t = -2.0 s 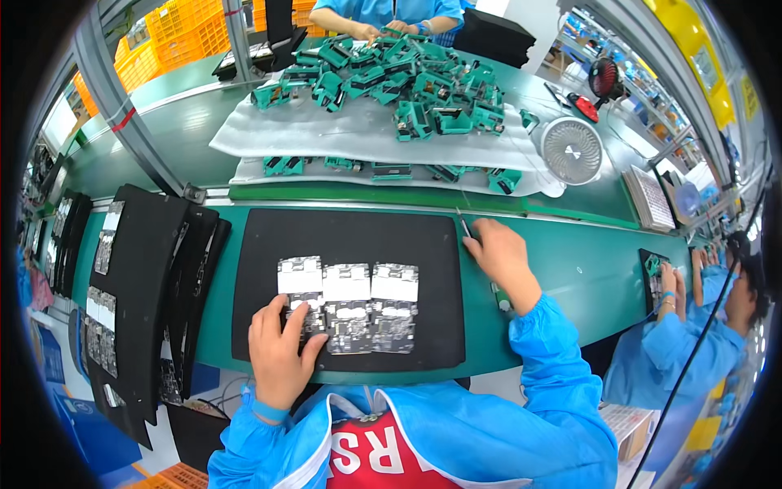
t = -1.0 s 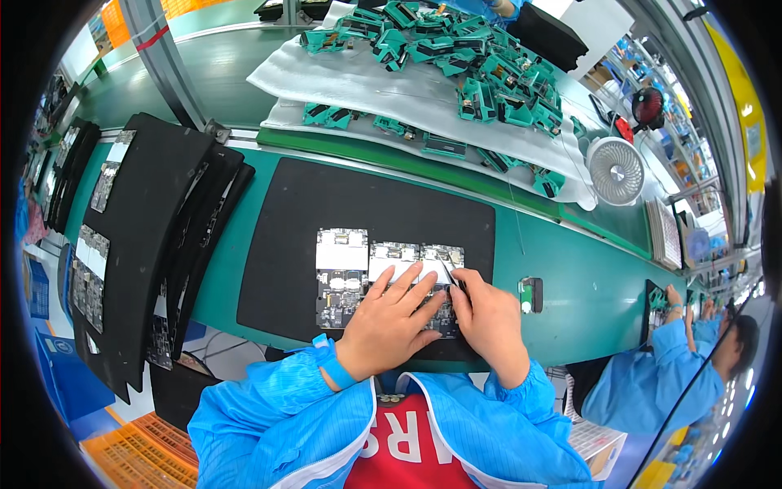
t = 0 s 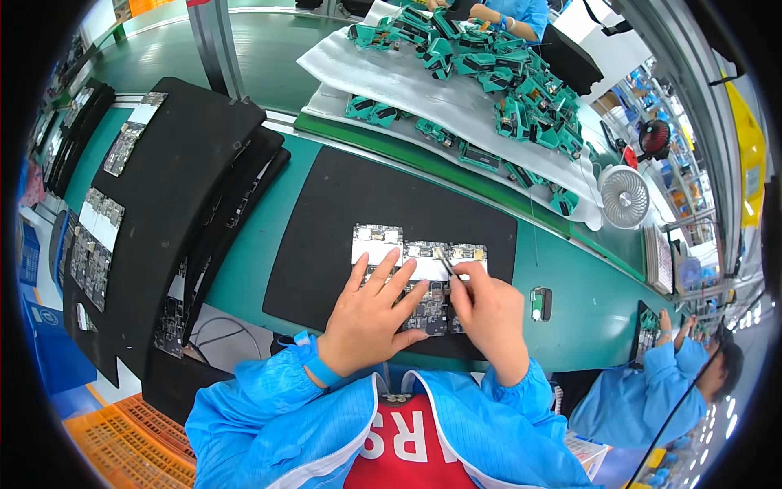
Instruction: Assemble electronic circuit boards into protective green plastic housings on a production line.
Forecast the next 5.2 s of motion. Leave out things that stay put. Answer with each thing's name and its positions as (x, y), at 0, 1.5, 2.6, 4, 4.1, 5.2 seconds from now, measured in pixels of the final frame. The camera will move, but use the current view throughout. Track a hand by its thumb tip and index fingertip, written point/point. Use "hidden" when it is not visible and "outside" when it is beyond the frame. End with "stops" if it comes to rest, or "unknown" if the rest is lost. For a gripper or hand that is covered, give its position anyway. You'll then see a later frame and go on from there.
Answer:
metal tweezers: (448, 267) (379, 255) (556, 267) stops
green plastic housing: hidden hidden hidden (536, 124) (544, 121) (465, 204)
right hand: (455, 282)/(459, 272) (392, 269)/(391, 250) (531, 179)/(536, 167) (530, 132)/(540, 126) (537, 126)/(545, 122) (540, 296)/(554, 279)

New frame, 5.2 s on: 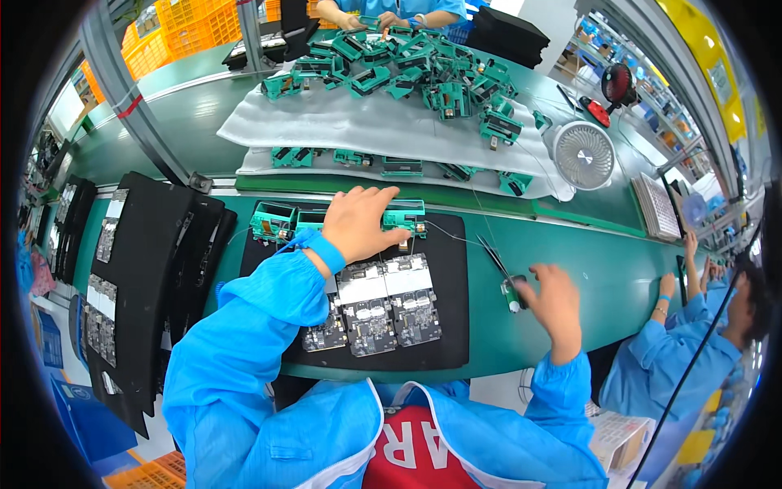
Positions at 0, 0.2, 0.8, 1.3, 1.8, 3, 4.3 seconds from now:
small flat black tool: (516, 292) (524, 298) (448, 254) (424, 314) (421, 317) (408, 266) (447, 285)
green plastic housing: (403, 216) (406, 217) (408, 217) (404, 228) (405, 229) (412, 234) (417, 230)
left hand: (403, 234)/(393, 192) (401, 234)/(402, 192) (410, 245)/(400, 194) (404, 256)/(399, 205) (403, 258)/(401, 205) (394, 256)/(412, 211) (321, 246)/(316, 201)
right hand: (517, 286)/(528, 265) (515, 310)/(532, 285) (434, 268)/(431, 257) (422, 328)/(414, 303) (420, 330)/(412, 304) (426, 275)/(415, 264) (445, 289)/(444, 279)

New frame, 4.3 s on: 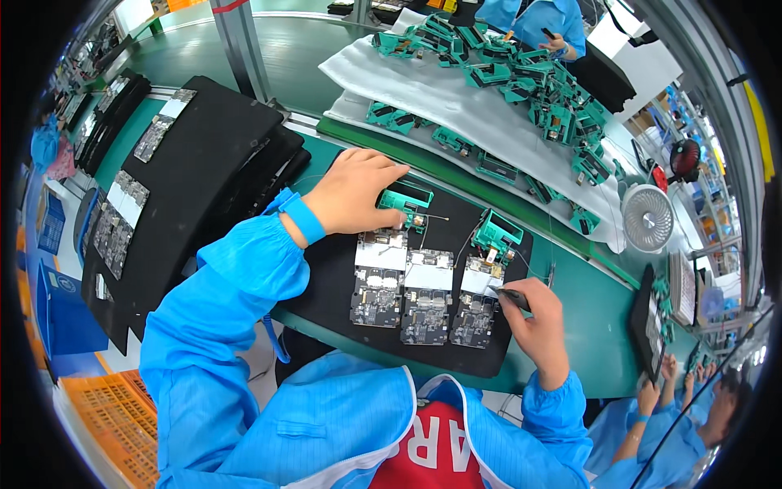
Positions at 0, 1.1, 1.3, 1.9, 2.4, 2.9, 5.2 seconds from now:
small flat black tool: (514, 297) (447, 314) (446, 314) (444, 313) (461, 268) hidden hidden
green plastic housing: (404, 203) (448, 225) (446, 223) (445, 225) (449, 230) (449, 231) (443, 220)
left hand: (396, 217)/(405, 171) (439, 247)/(450, 200) (436, 248)/(449, 199) (434, 251)/(447, 204) (417, 245)/(454, 201) (410, 244)/(456, 200) (504, 485)/(497, 485)
right hand: (503, 299)/(507, 290) (439, 322)/(441, 308) (438, 322)/(441, 308) (437, 321)/(442, 306) (453, 277)/(457, 261) (448, 276)/(442, 262) unknown

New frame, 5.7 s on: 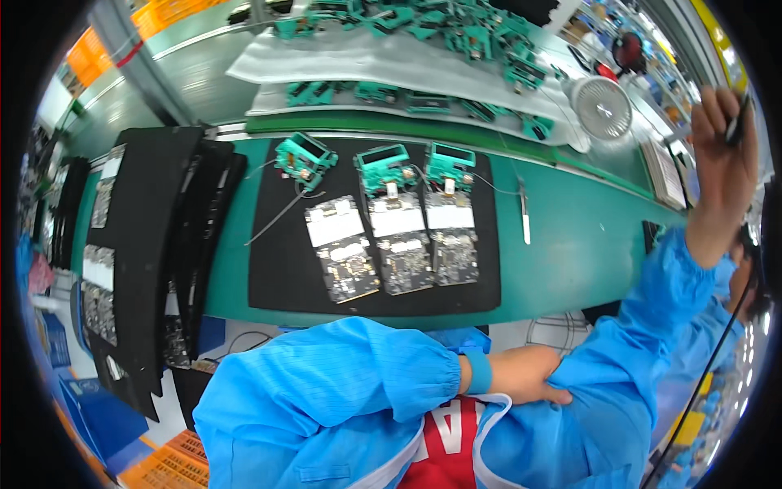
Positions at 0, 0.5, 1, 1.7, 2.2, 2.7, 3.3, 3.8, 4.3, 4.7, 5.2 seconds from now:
small flat black tool: (738, 120) (537, 236) (349, 292) (347, 300) (346, 295) (340, 288) (336, 290) (307, 228) (372, 215) (423, 205) (529, 241)
green plastic housing: (305, 160) (305, 160) (315, 175) (313, 182) (286, 165) (335, 188) (339, 188) (337, 189) (337, 198) (326, 187) (305, 188)
left hand: (566, 406)/(545, 395) (394, 199)/(388, 169) (309, 165)/(309, 129) (311, 208)/(297, 159) (303, 187)/(264, 148) (338, 218)/(320, 164) (338, 218)/(326, 166) (331, 217)/(326, 165) (318, 230)/(326, 177) (331, 222)/(314, 165) (294, 213)/(269, 170)

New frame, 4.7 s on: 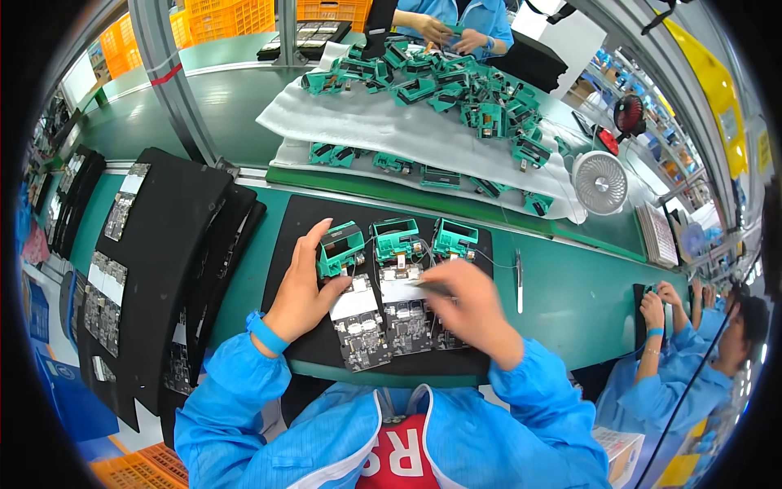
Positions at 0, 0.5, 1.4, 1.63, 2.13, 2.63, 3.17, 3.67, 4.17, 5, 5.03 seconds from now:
small flat black tool: (436, 289) (511, 315) hidden hidden (519, 318) stops
circuit board with white band: (358, 323) (358, 323) (439, 337) (532, 334) (598, 318) (606, 327) (606, 327) (606, 327) (606, 327) hidden hidden
circuit board with white band: (406, 308) (406, 308) (500, 317) (574, 319) (623, 315) (621, 324) (621, 324) (621, 324) (621, 324) hidden hidden
circuit board with white band: (450, 324) (450, 324) (545, 304) (596, 311) (654, 319) (633, 322) (633, 322) (633, 322) (633, 322) hidden hidden
green plastic housing: (455, 241) (455, 241) (536, 233) (581, 254) (650, 292) (629, 286) stops
green plastic housing: (397, 240) (397, 240) (474, 240) (548, 255) (614, 277) (615, 286) stops
green plastic housing: (341, 248) (320, 245) (388, 259) (501, 271) (590, 280) (599, 291) stops
black foam mat: (379, 293) (387, 294) (446, 304) (523, 324) (607, 311) stops
black foam mat: (156, 263) (156, 263) (156, 263) (156, 263) (156, 263) (156, 263) (148, 276) (328, 295) (397, 288) (381, 282) (381, 282)
circuit board with white band: (126, 200) (126, 200) (126, 200) (126, 200) (126, 200) (126, 200) (122, 202) (349, 210) (452, 244) (447, 298) (447, 298)
circuit board with white band: (96, 300) (96, 300) (96, 300) (96, 300) (96, 300) (96, 300) (92, 297) (218, 249) (352, 230) (356, 307) (357, 306)
circuit board with white band: (112, 309) (112, 309) (112, 309) (112, 309) (112, 309) (112, 309) (109, 309) (234, 300) (351, 272) (402, 292) (402, 292)
left hand: (343, 282)/(334, 228) (308, 267)/(287, 222) (337, 295)/(320, 243) (404, 326)/(404, 281) (361, 352)/(370, 329) (224, 393)/(214, 387) (142, 391)/(128, 367) (182, 379)/(163, 349) (308, 289)/(317, 250) (360, 337)/(361, 303) (361, 337)/(363, 303)
right hand: (429, 295)/(429, 274) (490, 345)/(504, 318) (476, 367)/(474, 341) (576, 357)/(565, 333) (616, 335)/(616, 330) (410, 231)/(396, 216) (196, 174)/(187, 154) (429, 308)/(443, 281) (469, 297)/(482, 274) (478, 307)/(485, 294) (497, 290)/(504, 279)

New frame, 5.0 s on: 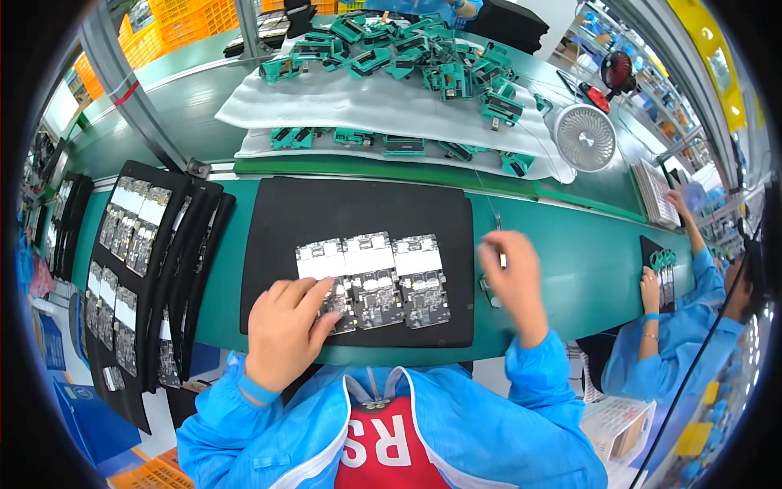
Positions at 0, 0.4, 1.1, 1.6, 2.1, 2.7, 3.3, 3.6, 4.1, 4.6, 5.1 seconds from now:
metal tweezers: (500, 240) (520, 231) (432, 265) (431, 266) (375, 262) (375, 264) (318, 269) (344, 261) (425, 259) (495, 255) (495, 255)
green plastic housing: (407, 64) (407, 64) (407, 64) (407, 64) (407, 64) (407, 64) (407, 64) (407, 64) (407, 64) (381, 65) (328, 100)
left hand: (334, 317)/(331, 282) (423, 335)/(431, 293) (429, 332)/(431, 290) (432, 330)/(431, 288) (396, 330)/(386, 288) (393, 336)/(385, 291) (361, 336)/(347, 297) (356, 336)/(345, 298) (352, 335)/(343, 300) (358, 336)/(345, 301) (359, 333)/(343, 299)
right hand: (478, 259)/(484, 247) (521, 240)/(531, 238) (434, 275)/(437, 263) (439, 274)/(439, 260) (390, 270)/(393, 258) (387, 270)/(387, 256) (344, 280)/(338, 261) (368, 267)/(361, 241) (485, 212)/(486, 192) (399, 76)/(393, 61) (339, 109)/(355, 94)

